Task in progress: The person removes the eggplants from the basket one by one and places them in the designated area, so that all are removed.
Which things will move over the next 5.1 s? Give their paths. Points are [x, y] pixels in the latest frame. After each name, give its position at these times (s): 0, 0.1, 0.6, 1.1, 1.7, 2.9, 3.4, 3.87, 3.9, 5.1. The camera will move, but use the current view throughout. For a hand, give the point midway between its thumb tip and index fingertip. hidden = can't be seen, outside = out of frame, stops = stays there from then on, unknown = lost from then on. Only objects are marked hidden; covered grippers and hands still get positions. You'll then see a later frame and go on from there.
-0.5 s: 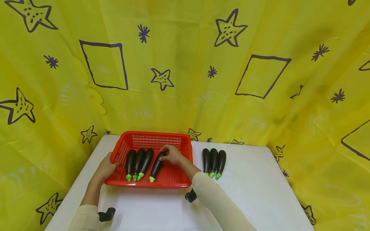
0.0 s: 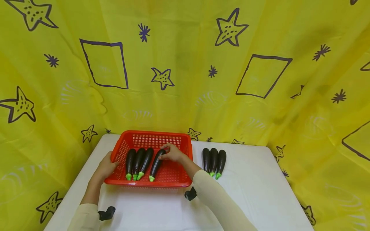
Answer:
dark eggplant with green stem: [157, 164] [157, 164] [159, 162] [162, 161] [170, 158] [195, 160] [211, 163] [222, 163] [222, 163] [229, 167]
right hand: [162, 154] [161, 155] [161, 150] [167, 148] [175, 144] [200, 146] [218, 150] [230, 152] [230, 152] [236, 158]

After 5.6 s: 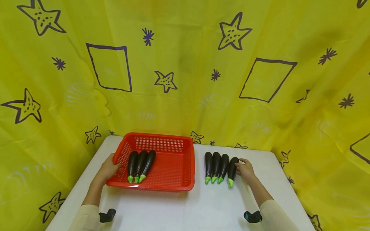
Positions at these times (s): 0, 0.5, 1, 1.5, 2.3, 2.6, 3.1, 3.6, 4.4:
right hand: [241, 162] [240, 163] [240, 164] [241, 166] [241, 164] [239, 164] [241, 160] [222, 153] [203, 152]

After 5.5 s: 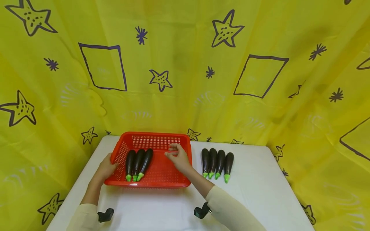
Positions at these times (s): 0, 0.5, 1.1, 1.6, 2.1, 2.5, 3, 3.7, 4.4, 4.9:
dark eggplant with green stem: [146, 163] [146, 163] [146, 163] [146, 163] [146, 164] [146, 165] [149, 167] [151, 165] [155, 163] [164, 162]
right hand: [170, 150] [163, 150] [157, 149] [155, 149] [152, 152] [150, 155] [149, 158] [151, 157] [157, 153] [167, 152]

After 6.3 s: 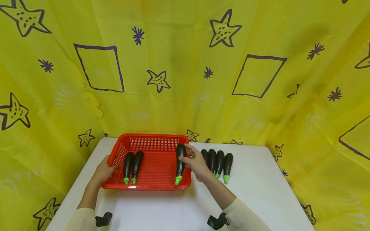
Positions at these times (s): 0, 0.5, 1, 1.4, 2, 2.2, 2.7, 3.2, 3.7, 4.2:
dark eggplant with green stem: [180, 163] [193, 165] [208, 166] [220, 168] [233, 169] stops
right hand: [184, 151] [198, 154] [214, 157] [226, 159] [240, 161] [242, 162] [243, 161] [242, 159] [243, 158] [238, 154]

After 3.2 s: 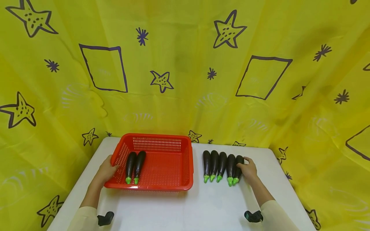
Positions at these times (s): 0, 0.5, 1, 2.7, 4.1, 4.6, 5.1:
right hand: [245, 161] [246, 160] [241, 156] [191, 152] [158, 153] [152, 154] [148, 157]

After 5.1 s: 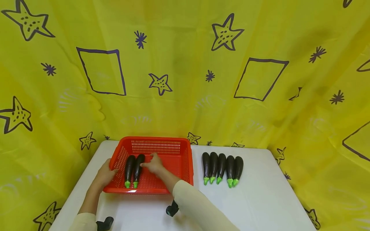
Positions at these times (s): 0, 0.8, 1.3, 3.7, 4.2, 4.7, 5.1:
dark eggplant with green stem: [138, 170] [138, 170] [140, 170] [174, 169] [192, 168] [212, 168] [225, 169]
right hand: [147, 160] [141, 161] [142, 161] [178, 159] [197, 159] [218, 161] [232, 163]

